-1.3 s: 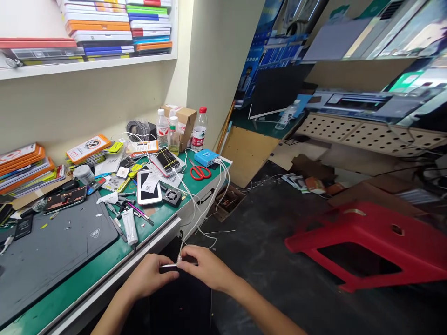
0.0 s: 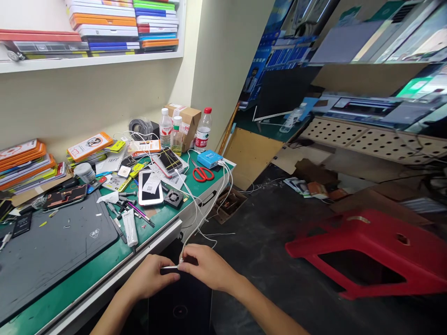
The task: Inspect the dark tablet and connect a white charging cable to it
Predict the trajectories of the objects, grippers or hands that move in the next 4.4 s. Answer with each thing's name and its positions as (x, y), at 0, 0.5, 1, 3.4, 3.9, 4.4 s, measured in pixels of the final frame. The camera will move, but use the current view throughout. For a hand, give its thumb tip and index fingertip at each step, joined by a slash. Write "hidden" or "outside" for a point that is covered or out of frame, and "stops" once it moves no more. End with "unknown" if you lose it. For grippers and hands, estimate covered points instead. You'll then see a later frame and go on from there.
dark tablet with silver edge: (180, 309) (180, 310) (178, 311) (131, 256) (122, 264) (134, 242)
left hand: (178, 277)/(176, 279) (179, 279)/(176, 281) (179, 278)/(176, 281) (106, 296)/(123, 271) (126, 301)/(132, 271) (107, 264)/(130, 244)
right hand: (180, 267)/(183, 268) (181, 265)/(182, 268) (181, 265)/(183, 269) (169, 236)/(172, 237) unknown

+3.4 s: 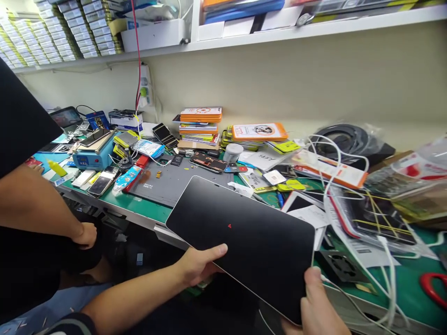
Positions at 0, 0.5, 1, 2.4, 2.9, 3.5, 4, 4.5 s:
dark tablet with silver edge: (241, 237) (249, 242) (270, 240) (283, 186) (280, 185) (277, 183) stops
left hand: (226, 246)/(232, 241) (243, 269)/(238, 249) (250, 231)/(254, 231) (168, 190)/(169, 187) (175, 181)/(174, 177) (180, 179)/(179, 178) (184, 179)/(182, 178) (184, 180)/(182, 177)

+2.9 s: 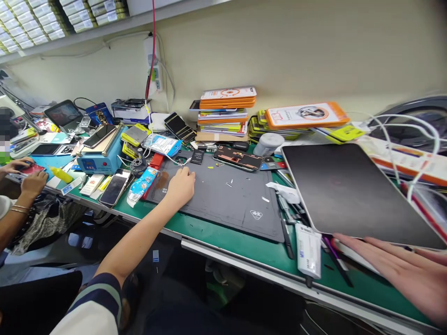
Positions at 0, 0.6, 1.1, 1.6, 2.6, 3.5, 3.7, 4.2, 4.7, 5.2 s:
left hand: (196, 182)/(194, 177) (201, 179)/(199, 178) (206, 178)/(203, 178) (206, 180)/(203, 176) (202, 179)/(198, 175) (201, 175)/(199, 175) (202, 176)/(200, 175) (202, 176)/(200, 177) (201, 175)/(198, 175) (201, 176)/(197, 172)

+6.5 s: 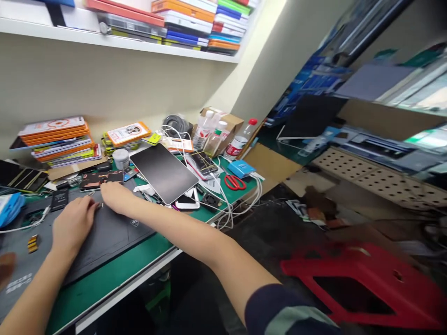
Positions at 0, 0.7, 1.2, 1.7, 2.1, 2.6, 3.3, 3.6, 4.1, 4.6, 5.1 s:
dark tablet with silver edge: (163, 171) (163, 171) (163, 171) (163, 171) (163, 171) (163, 171) (164, 171) (165, 172) (178, 174) (190, 217) (172, 242)
white charging cable: (241, 212) (241, 212) (241, 212) (241, 212) (241, 212) (241, 212) (241, 212) (241, 212) (241, 212) (261, 225) (256, 220)
left hand: (94, 204)/(93, 208) (84, 237)/(87, 215) (81, 235)/(88, 219) (75, 235)/(74, 223) (94, 262)/(90, 229) (97, 199)/(106, 197) (148, 173)/(146, 177) (154, 169)/(153, 172) (170, 175)/(164, 173) (198, 247)/(180, 228) (178, 274)/(166, 260)
right hand: (103, 200)/(103, 192) (98, 210)/(102, 207) (109, 207)/(109, 202) (106, 208)/(104, 204) (93, 213)/(55, 225) (168, 263)/(158, 257) (213, 258)/(202, 259) (219, 258)/(207, 259) (229, 248)/(214, 251) (246, 242)/(226, 235) (238, 247)/(221, 243)

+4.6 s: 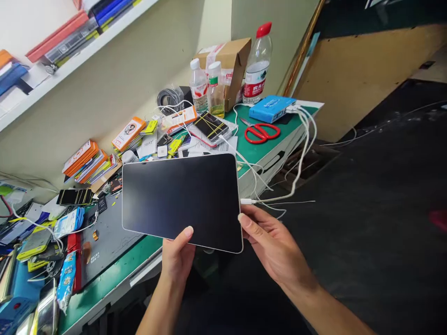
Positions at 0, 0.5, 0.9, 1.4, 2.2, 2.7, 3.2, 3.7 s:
dark tablet with silver edge: (182, 200) (177, 224) (173, 227) (171, 232) (179, 238) (181, 239) (172, 238) (142, 267)
white charging cable: (296, 182) (292, 176) (285, 177) (282, 177) (270, 191) (271, 192) (286, 174) (287, 174)
left hand: (191, 227)/(182, 210) (186, 249)/(181, 238) (186, 250)/(179, 239) (187, 255)/(180, 239) (187, 263)/(178, 240) (186, 262)/(176, 243) (186, 257)/(175, 245) (177, 277)/(156, 265)
right hand: (239, 214)/(227, 208) (234, 220)/(227, 216) (227, 215)/(223, 218) (226, 219)/(225, 220) (225, 226)/(231, 226) (222, 223)/(227, 227) (221, 215)/(220, 220) (232, 204)/(234, 218)

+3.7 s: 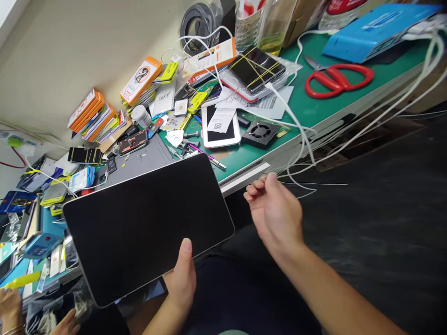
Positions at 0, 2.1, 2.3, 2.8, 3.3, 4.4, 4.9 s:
dark tablet with silver edge: (148, 226) (191, 300) (182, 290) (179, 274) (183, 272) (188, 279) (190, 281)
left hand: (183, 238)/(161, 225) (172, 296)/(174, 295) (166, 288)/(169, 289) (164, 271)/(168, 274) (169, 269)/(172, 271) (172, 274)/(176, 277) (173, 274)/(177, 278)
right hand: (262, 171)/(256, 188) (211, 309)/(207, 298) (201, 297)/(193, 287) (193, 282)/(192, 270) (197, 278)/(197, 267) (204, 284)/(202, 273) (205, 287)/(206, 277)

